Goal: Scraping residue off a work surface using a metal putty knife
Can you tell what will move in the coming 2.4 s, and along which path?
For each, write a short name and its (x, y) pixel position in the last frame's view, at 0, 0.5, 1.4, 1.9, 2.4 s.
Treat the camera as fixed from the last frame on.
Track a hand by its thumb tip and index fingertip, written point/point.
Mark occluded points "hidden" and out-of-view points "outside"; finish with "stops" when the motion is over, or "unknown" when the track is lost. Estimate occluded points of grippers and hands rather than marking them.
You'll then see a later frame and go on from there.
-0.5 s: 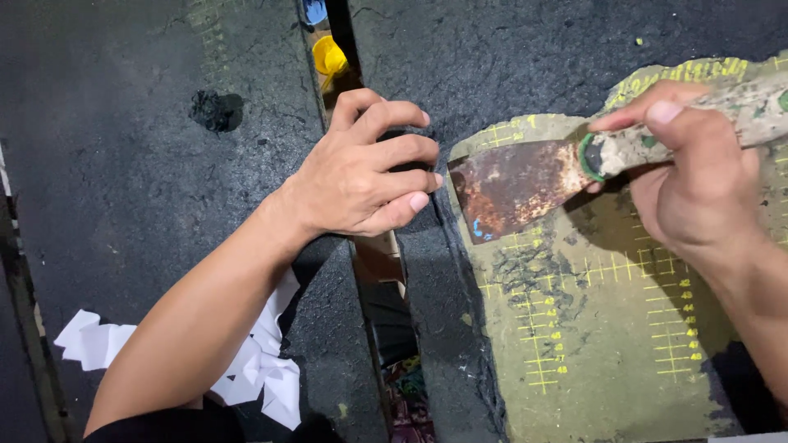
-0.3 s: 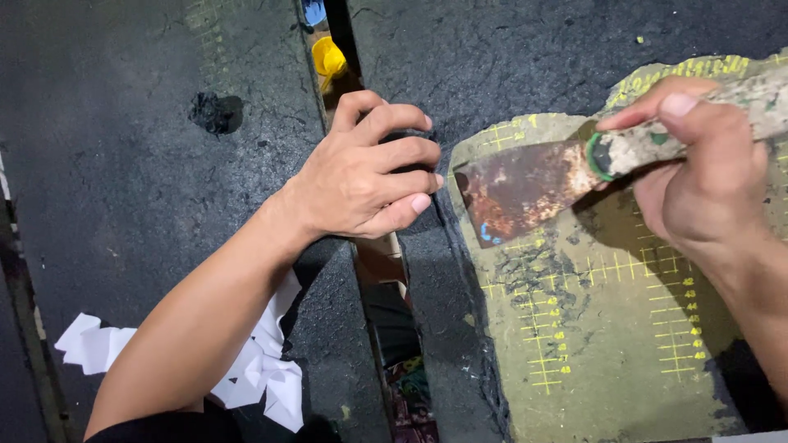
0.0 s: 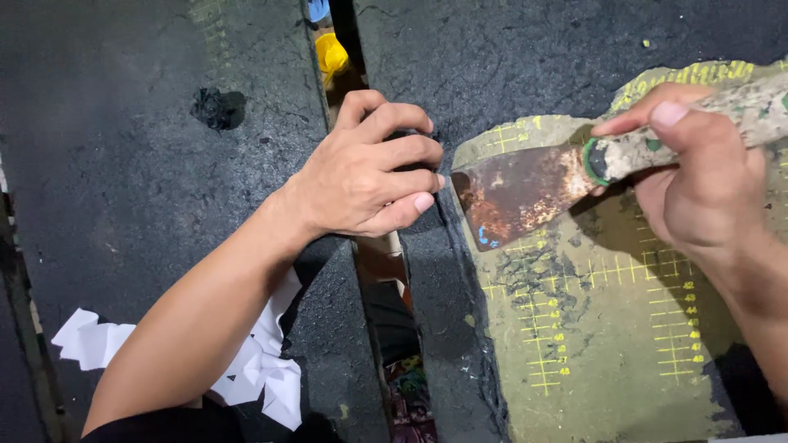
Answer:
rusty metal putty knife with paint-crusted green handle: (608, 160) (612, 153) (613, 141) (623, 136) (614, 142)
left hand: (429, 199)/(432, 184) (431, 200)/(431, 184) (439, 204)/(427, 182) (437, 199)/(429, 180) (441, 194)/(443, 169)
right hand: (664, 118)/(623, 123) (672, 112)/(635, 126) (674, 87)/(652, 99) (689, 89)/(643, 105) (668, 93)/(622, 118)

